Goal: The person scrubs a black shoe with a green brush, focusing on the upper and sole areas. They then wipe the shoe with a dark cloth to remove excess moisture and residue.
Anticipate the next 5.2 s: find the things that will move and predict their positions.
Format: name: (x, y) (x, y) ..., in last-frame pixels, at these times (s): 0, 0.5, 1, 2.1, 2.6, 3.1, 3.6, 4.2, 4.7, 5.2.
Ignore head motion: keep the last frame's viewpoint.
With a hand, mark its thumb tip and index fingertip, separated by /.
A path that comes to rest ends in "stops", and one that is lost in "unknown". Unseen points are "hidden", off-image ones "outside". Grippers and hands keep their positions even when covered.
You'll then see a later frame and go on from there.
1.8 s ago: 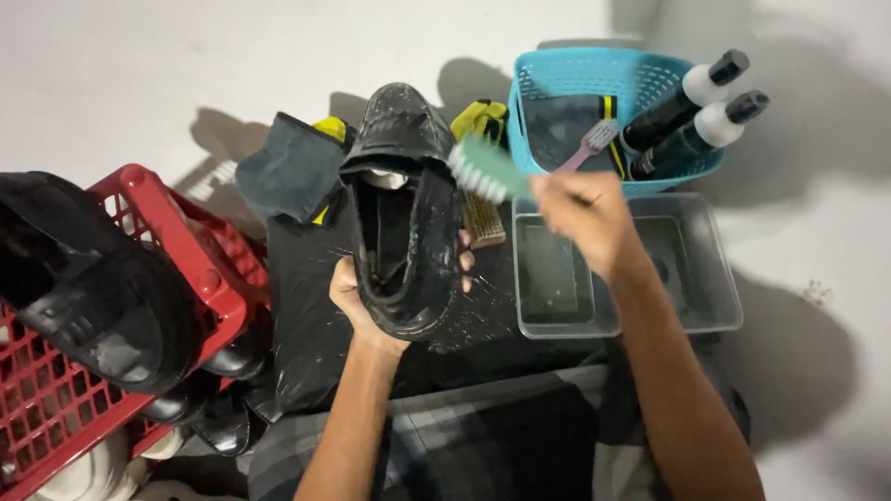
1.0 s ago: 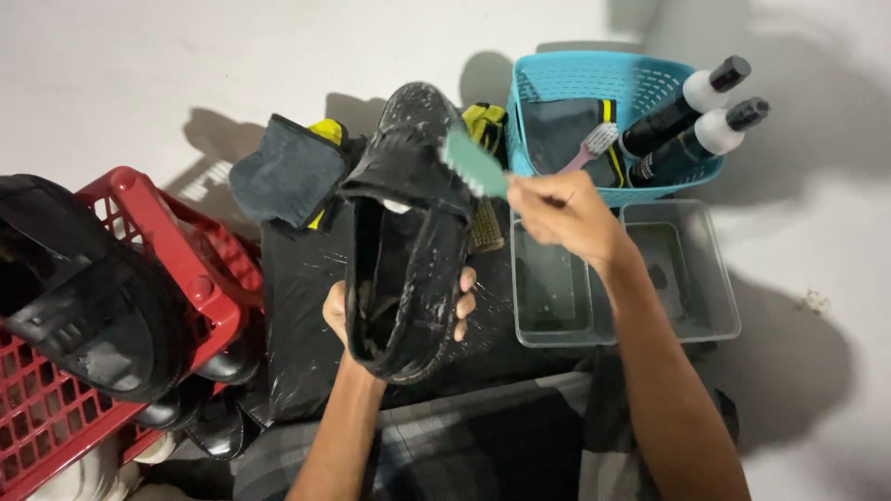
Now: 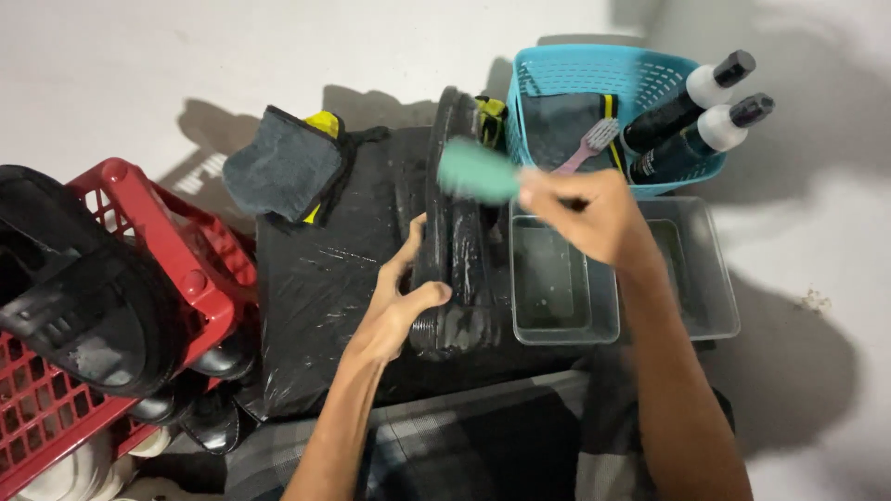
black leather loafer: (457, 227) (414, 204) (396, 203) (419, 219) (421, 238) (412, 242) (406, 245) stops
green scrubbing brush: (498, 178) (471, 236) (459, 255) (463, 202) (467, 159) (443, 156) (429, 136) (399, 156) (401, 155) (412, 150)
left hand: (449, 287)/(428, 218) (408, 256)/(399, 207) (378, 251)/(394, 234) (422, 269)/(391, 207) (419, 308)/(421, 280) (414, 313)/(419, 284) (394, 320)/(393, 289) (397, 320)/(393, 284) (411, 316)/(395, 279) (405, 322)/(407, 290)
right hand: (527, 199)/(515, 181) (503, 250)/(486, 235) (479, 233)/(465, 222) (495, 190)/(485, 164) (492, 170)/(479, 144) (459, 174)/(453, 149) (442, 155)/(433, 137) (424, 175)/(416, 160) (423, 175)/(422, 158) (429, 174)/(427, 161)

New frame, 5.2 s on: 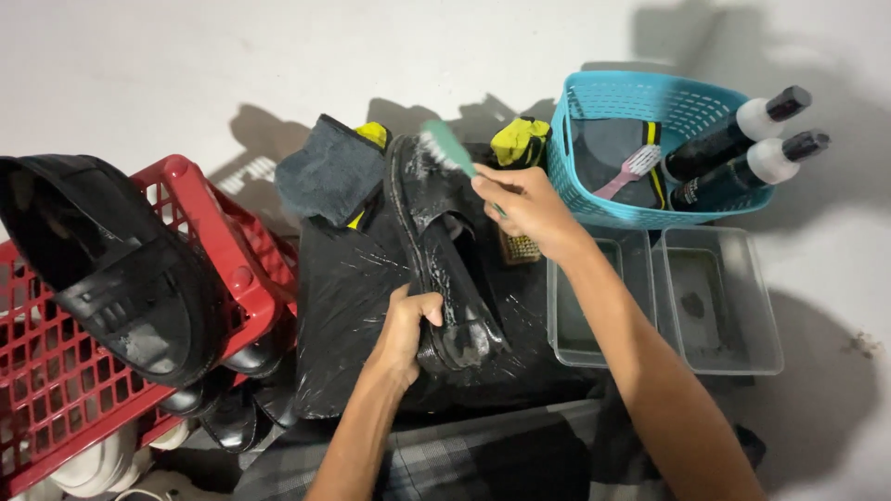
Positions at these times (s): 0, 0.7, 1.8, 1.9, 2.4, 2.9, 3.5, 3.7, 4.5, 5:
black leather loafer: (443, 253) (430, 244) (394, 258) (396, 258) (378, 240) (386, 246) (373, 241) (371, 244) (404, 232) (404, 232)
green scrubbing brush: (459, 159) (500, 129) (476, 173) (484, 150) (483, 187) (467, 220) (473, 280) (472, 260) (479, 233) (471, 223)
left hand: (446, 327)/(444, 296) (399, 330)/(478, 275) (344, 358)/(460, 286) (350, 363)/(464, 284) (355, 347)/(451, 236) (357, 309)/(411, 247) (342, 291)/(344, 290) (341, 297)/(342, 293) (400, 270)/(385, 252) (389, 249)/(380, 247)
right hand: (475, 183)/(472, 171) (523, 156)/(516, 135) (514, 193)/(492, 176) (515, 176)/(493, 159) (518, 203)/(494, 181) (499, 241)/(482, 220) (502, 282)/(482, 278) (503, 271)/(483, 266) (513, 247)/(500, 221) (498, 245)/(487, 223)

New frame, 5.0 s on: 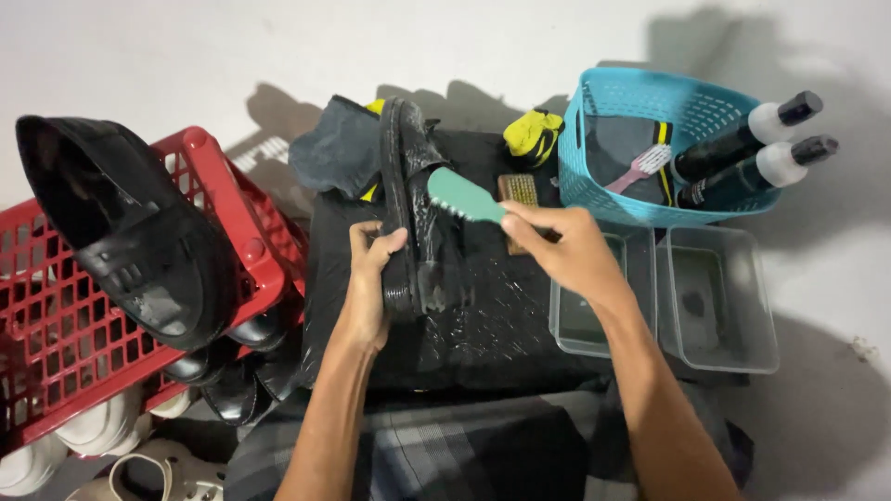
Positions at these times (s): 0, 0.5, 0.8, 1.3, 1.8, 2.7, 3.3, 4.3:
black leather loafer: (416, 212) (425, 218) (422, 218) (427, 216) (429, 219) (428, 223) (429, 220) (454, 236)
green scrubbing brush: (483, 206) (475, 204) (472, 216) (484, 178) (459, 237) (480, 227) (500, 195) (517, 143)
left hand: (402, 226)/(391, 226) (412, 244)/(391, 235) (408, 244)/(391, 234) (415, 247)/(391, 234) (425, 263)/(389, 238) (430, 267)/(391, 236) (437, 265)/(393, 235) (442, 272)/(422, 226)
right hand: (508, 228)/(498, 206) (494, 225)/(486, 204) (492, 235)/(483, 215) (501, 201)/(498, 167) (486, 254)/(471, 228) (503, 244)/(486, 222) (514, 214)/(508, 192) (530, 170)/(529, 146)

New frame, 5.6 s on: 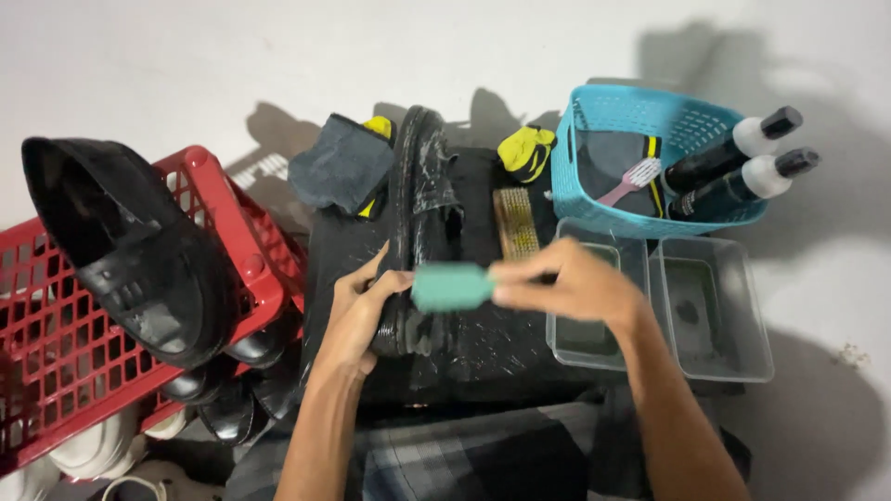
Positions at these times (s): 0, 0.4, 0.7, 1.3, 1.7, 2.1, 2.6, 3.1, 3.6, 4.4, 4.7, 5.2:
black leather loafer: (420, 230) (397, 218) (392, 231) (408, 226) (420, 229) (442, 229) (434, 247) (430, 243) (439, 244) (437, 237) (458, 224) (465, 231)
green scrubbing brush: (473, 285) (480, 278) (484, 212) (503, 176) (484, 219) (510, 204) (472, 234) (489, 227) (485, 223) (480, 203) (507, 193) (504, 199)
left hand: (410, 276)/(399, 242) (380, 267)/(398, 268) (344, 276)/(423, 234) (347, 286)/(441, 241) (380, 259)/(440, 224) (413, 248)/(461, 242) (411, 271)/(431, 282) (427, 266)/(412, 258) (422, 272)/(419, 256) (422, 286)/(412, 236) (433, 285)/(423, 229) (438, 283)/(427, 226)
right hand: (497, 298)/(478, 280) (508, 284)/(489, 266) (510, 239)/(504, 218) (520, 223)/(521, 197) (507, 251)/(505, 223) (529, 239)/(529, 217) (485, 254)/(485, 227) (507, 243)/(500, 218) (511, 245)/(504, 219) (495, 237)/(498, 217) (521, 233)/(523, 196) (522, 233)/(524, 207)

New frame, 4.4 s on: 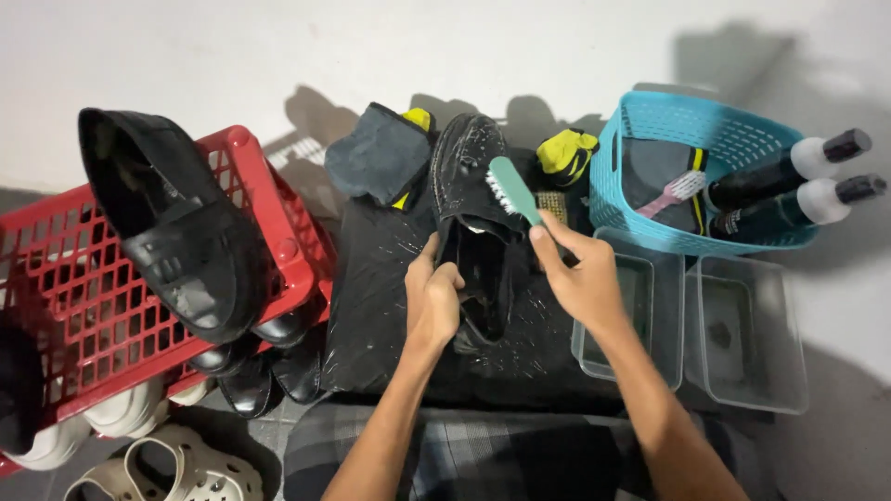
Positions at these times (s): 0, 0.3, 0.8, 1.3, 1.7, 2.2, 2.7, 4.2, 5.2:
black leather loafer: (475, 231) (497, 219) (504, 227) (490, 235) (481, 236) (490, 228) (478, 234) (496, 230) (493, 233)
green scrubbing brush: (522, 200) (552, 193) (547, 198) (541, 201) (502, 221) (537, 193) (537, 187) (528, 200) (533, 214)
left hand: (458, 278)/(448, 227) (468, 278)/(459, 221) (474, 277)/(465, 218) (459, 283)/(446, 227) (453, 281)/(472, 240) (458, 280)/(445, 225) (456, 291)/(460, 245) (465, 290)/(473, 246) (467, 292)/(472, 236)
right hand: (534, 236)/(538, 216) (563, 234)/(567, 196) (563, 234)/(567, 208) (555, 237)/(557, 207) (524, 251)/(516, 218) (553, 228)/(553, 193) (543, 219)/(551, 195) (550, 225)/(547, 205) (554, 233)/(553, 214)

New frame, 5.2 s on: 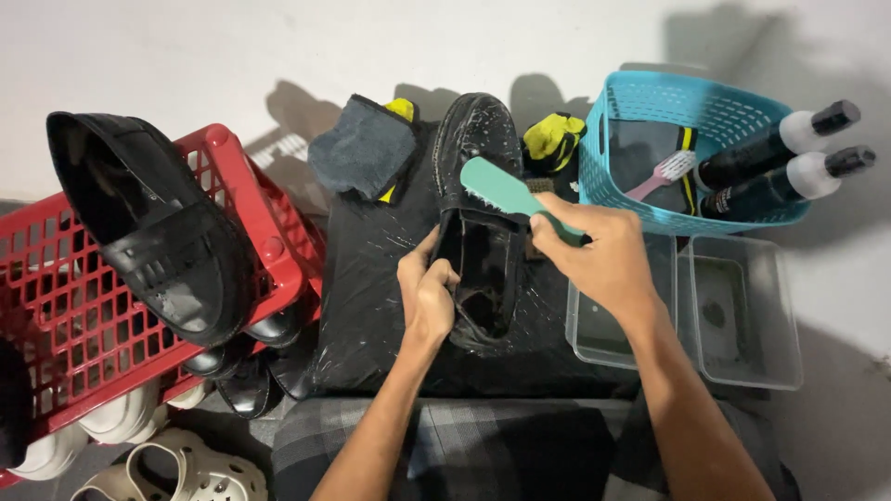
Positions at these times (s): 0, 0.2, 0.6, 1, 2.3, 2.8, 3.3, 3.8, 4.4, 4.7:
black leather loafer: (479, 220) (480, 223) (474, 206) (471, 205) (470, 213) (463, 210) (456, 215) (462, 214) (464, 210) (470, 211)
green scrubbing brush: (517, 198) (528, 187) (538, 180) (518, 190) (539, 182) (559, 168) (543, 191) (513, 218) (521, 186) (538, 176)
left hand: (454, 281)/(458, 224) (455, 281)/(457, 223) (450, 281)/(452, 222) (451, 282)/(458, 228) (445, 282)/(451, 247) (415, 282)/(412, 269) (403, 289)/(388, 289) (411, 289)/(408, 272) (425, 275)/(427, 250) (428, 276)/(433, 248)
right hand: (539, 216)/(537, 197) (549, 209)/(549, 184) (555, 218)/(553, 190) (542, 220)/(538, 194) (562, 220)/(561, 191) (575, 215)/(572, 187) (569, 229)/(564, 199) (541, 240)/(534, 213) (546, 222)/(548, 196) (562, 207)/(562, 183)

